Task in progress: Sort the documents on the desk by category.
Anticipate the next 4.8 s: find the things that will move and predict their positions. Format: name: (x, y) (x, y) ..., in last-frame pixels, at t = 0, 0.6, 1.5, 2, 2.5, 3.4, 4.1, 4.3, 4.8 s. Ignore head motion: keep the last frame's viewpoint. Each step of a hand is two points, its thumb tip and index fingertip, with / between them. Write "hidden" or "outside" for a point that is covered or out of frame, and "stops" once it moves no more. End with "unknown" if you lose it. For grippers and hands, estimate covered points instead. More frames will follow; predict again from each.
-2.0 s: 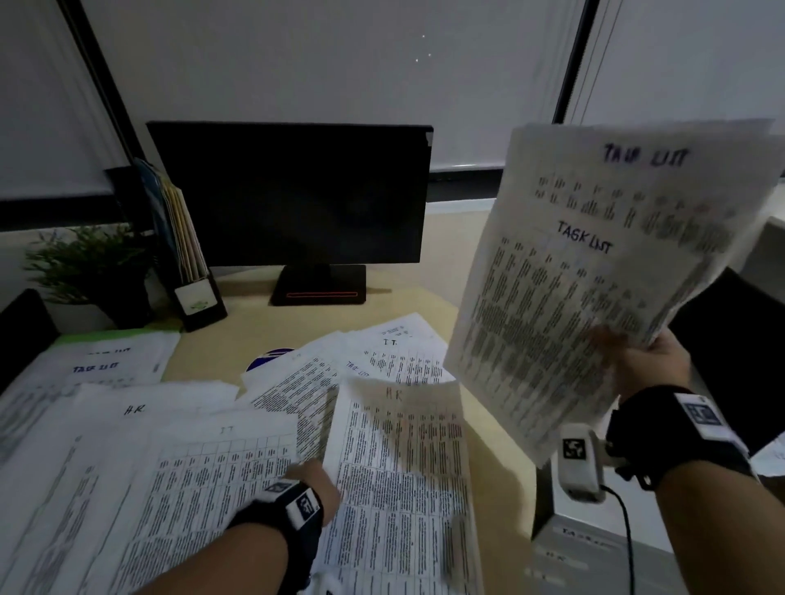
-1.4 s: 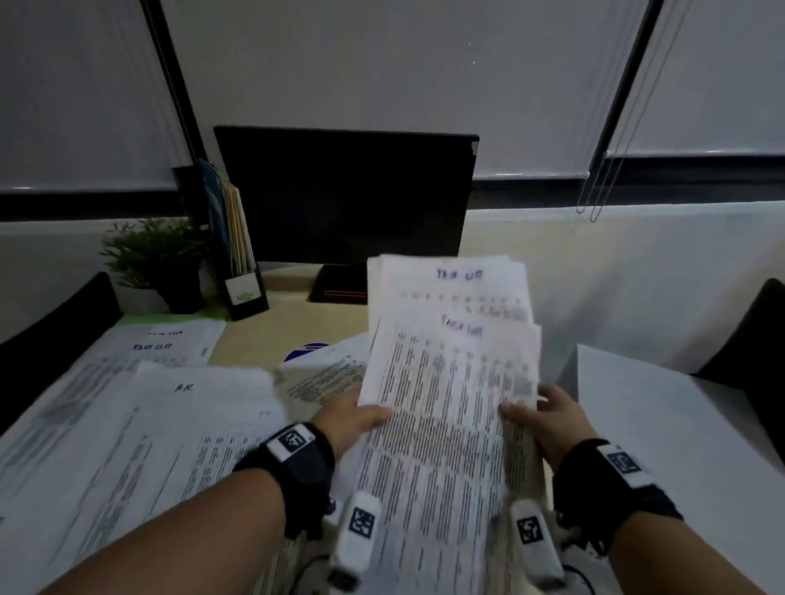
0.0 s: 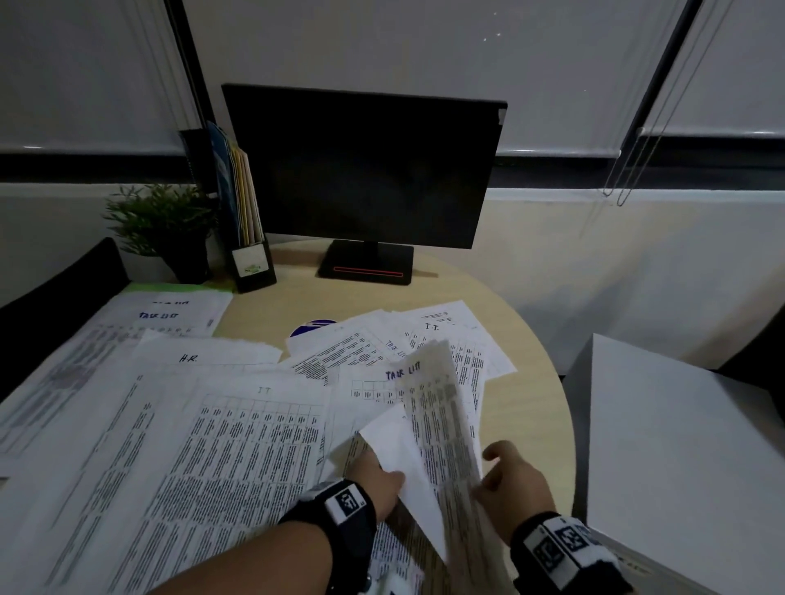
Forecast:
bunch of Task List sheets: (429, 466) (396, 433) (416, 479) (415, 452) (432, 483) (466, 458) (464, 459) (464, 448) (463, 442)
single Task List sheet: (334, 353) (334, 353) (334, 353) (334, 353) (334, 353) (334, 353) (386, 364) (387, 362) (399, 338)
left hand: (401, 476)/(393, 462) (447, 449)/(438, 474) (372, 431)/(338, 366) (440, 437)/(418, 462) (384, 435)/(377, 438) (483, 405)/(460, 381) (374, 366)/(367, 356) (384, 384)/(347, 350) (379, 331)/(368, 327)
right hand: (478, 479)/(478, 457) (433, 535)/(439, 528) (499, 488)/(503, 479) (446, 498)/(455, 513) (498, 488)/(506, 487) (509, 482)/(518, 474) (521, 490)/(531, 475) (523, 486)/(532, 471) (524, 480)/(533, 466)

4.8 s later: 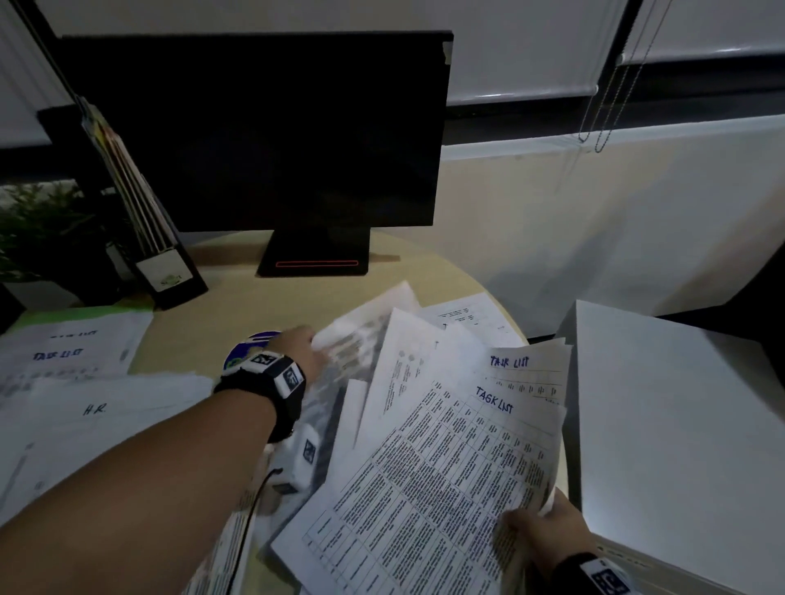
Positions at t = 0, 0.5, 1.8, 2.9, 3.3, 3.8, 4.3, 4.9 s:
bunch of Task List sheets: (435, 472) (434, 487) (485, 304) (462, 372) (404, 384) outside outside outside
single Task List sheet: (343, 362) (353, 241) (407, 584) hidden hidden hidden hidden hidden
left hand: (324, 348)/(313, 343) (298, 265)/(302, 251) (346, 395)/(320, 353) (361, 404)/(363, 386) (262, 422)/(277, 414) outside outside outside
right hand: (509, 512)/(518, 498) (502, 520)/(509, 501) (509, 434)/(524, 399) (537, 382)/(541, 368) (495, 317)/(518, 306) (110, 566)/(141, 516) outside/(94, 548) outside/(80, 553)

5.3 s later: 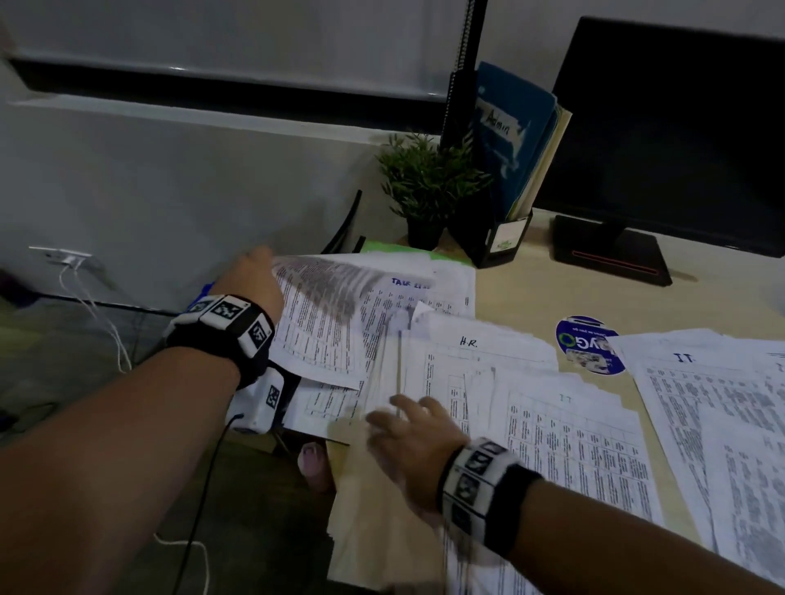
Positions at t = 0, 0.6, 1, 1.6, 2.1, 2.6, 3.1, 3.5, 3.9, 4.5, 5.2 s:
bunch of Task List sheets: (331, 313) (322, 315) (321, 320) (329, 309) (325, 323) (320, 328) (322, 323) (319, 324) (326, 324) (327, 332) (331, 333)
stack of HR papers: (423, 423) (420, 417) (426, 410) (441, 425) (441, 432) (437, 434) (434, 445) (435, 441) (435, 438) (437, 437) (434, 431)
left hand: (261, 275)/(267, 267) (258, 291)/(259, 287) (252, 296)/(256, 293) (254, 296)/(254, 295) (253, 310)/(251, 303) (242, 313)/(242, 303) (246, 313)/(247, 300) (244, 314)/(248, 295) (256, 311)/(260, 298) stops
right hand: (409, 490)/(368, 449) (367, 494)/(331, 471) (398, 505)/(373, 492) (402, 506)/(381, 491) (402, 505)/(350, 474) (406, 509)/(362, 466) (399, 514)/(356, 430) (400, 516)/(364, 442) (399, 515)/(377, 445) (405, 506)/(355, 455) (401, 500)/(370, 448)

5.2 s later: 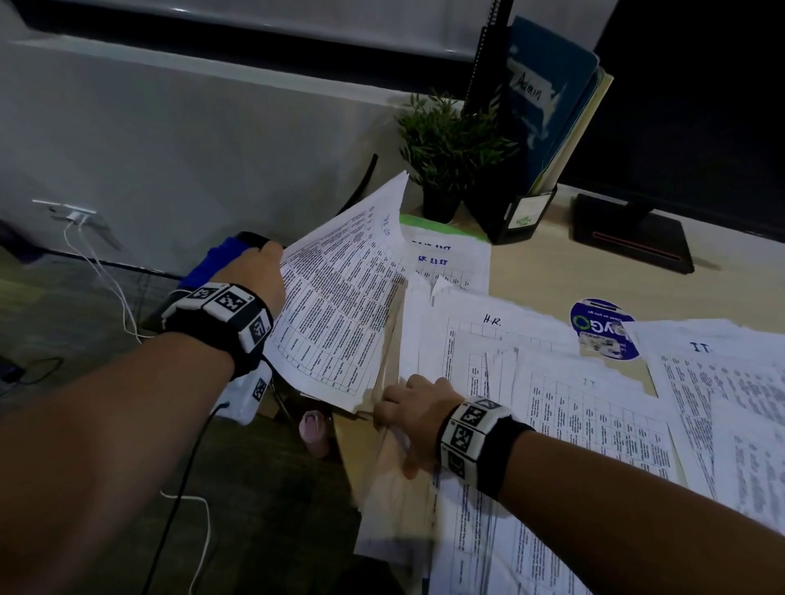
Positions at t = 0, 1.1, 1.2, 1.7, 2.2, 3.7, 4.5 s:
bunch of Task List sheets: (341, 301) (389, 309) (387, 310) (378, 304) stops
single HR sheet: (751, 464) (751, 464) (751, 464) (751, 464) outside outside (673, 451)
stack of HR papers: (442, 405) (458, 394) (455, 396) (449, 380) stops
left hand: (271, 272)/(275, 263) (341, 317)/(321, 308) (346, 317)/(324, 302) (460, 334)/(450, 295) (638, 484)/(622, 442) (704, 451)/(679, 418) (489, 399)/(477, 372)
right hand: (407, 469)/(377, 418) (410, 444)/(403, 415) (416, 444)/(396, 416) (564, 432)/(573, 402) outside outside (725, 488)/(749, 483)

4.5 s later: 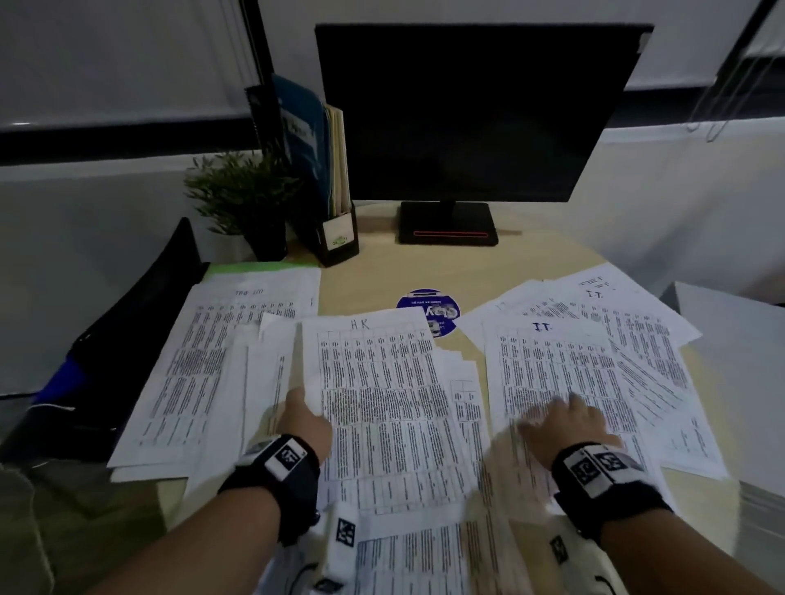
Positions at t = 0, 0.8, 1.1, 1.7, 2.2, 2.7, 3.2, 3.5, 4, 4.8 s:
single HR sheet: (380, 411) (537, 387) (542, 419) (539, 418) (546, 419) (563, 371) (315, 297) (263, 250) (189, 241) (250, 222)
single printed sheet: (644, 307) (644, 307) (646, 325) (707, 317) (681, 365) (719, 348) hidden hidden hidden hidden
stack of IT papers: (423, 534) (423, 534) (423, 534) (423, 534) (423, 534) (423, 534) (423, 534) (423, 534) (418, 463) (407, 461)
left hand: (314, 414)/(307, 391) (495, 385)/(484, 363) (502, 412)/(486, 390) (501, 411)/(486, 392) (503, 407)/(499, 387) (512, 367)/(510, 337) (257, 307)/(245, 300) (176, 293)/(171, 276) (100, 307)/(88, 287) (136, 293)/(129, 273)
right hand: (517, 420)/(545, 408) (683, 363)/(691, 359) (679, 365)/(693, 373) outside (726, 357)/(722, 359) (615, 357)/(622, 346) (416, 397)/(414, 354) (374, 421)/(352, 344) (369, 424)/(360, 351) (372, 408)/(370, 361)

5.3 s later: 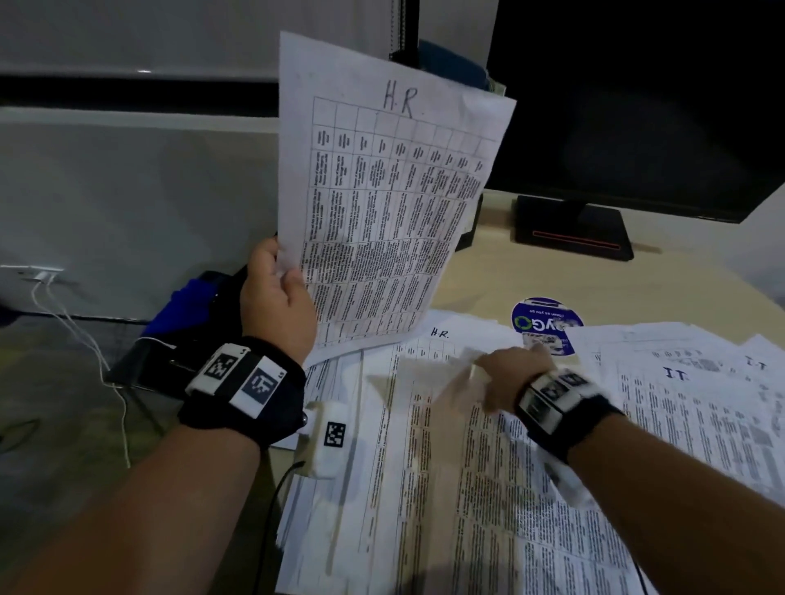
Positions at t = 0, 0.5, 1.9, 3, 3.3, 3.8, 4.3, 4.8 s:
single HR sheet: (380, 202) (418, 330) (387, 345) stops
bunch of IT sheets: (699, 411) (699, 411) outside outside outside outside (598, 480) (554, 491)
stack of IT papers: (509, 485) (507, 502) (437, 449) stops
left hand: (287, 267)/(282, 244) (347, 343)/(356, 325) (532, 522)/(524, 456) (747, 422)/(651, 395) (659, 428)/(625, 407) (731, 437)/(695, 403) (487, 465)/(432, 400) (448, 455)/(407, 443)
right hand: (485, 403)/(470, 370) (552, 470)/(543, 433) (741, 516)/(762, 470) outside outside outside (651, 474)/(654, 461) (614, 453)/(631, 468)

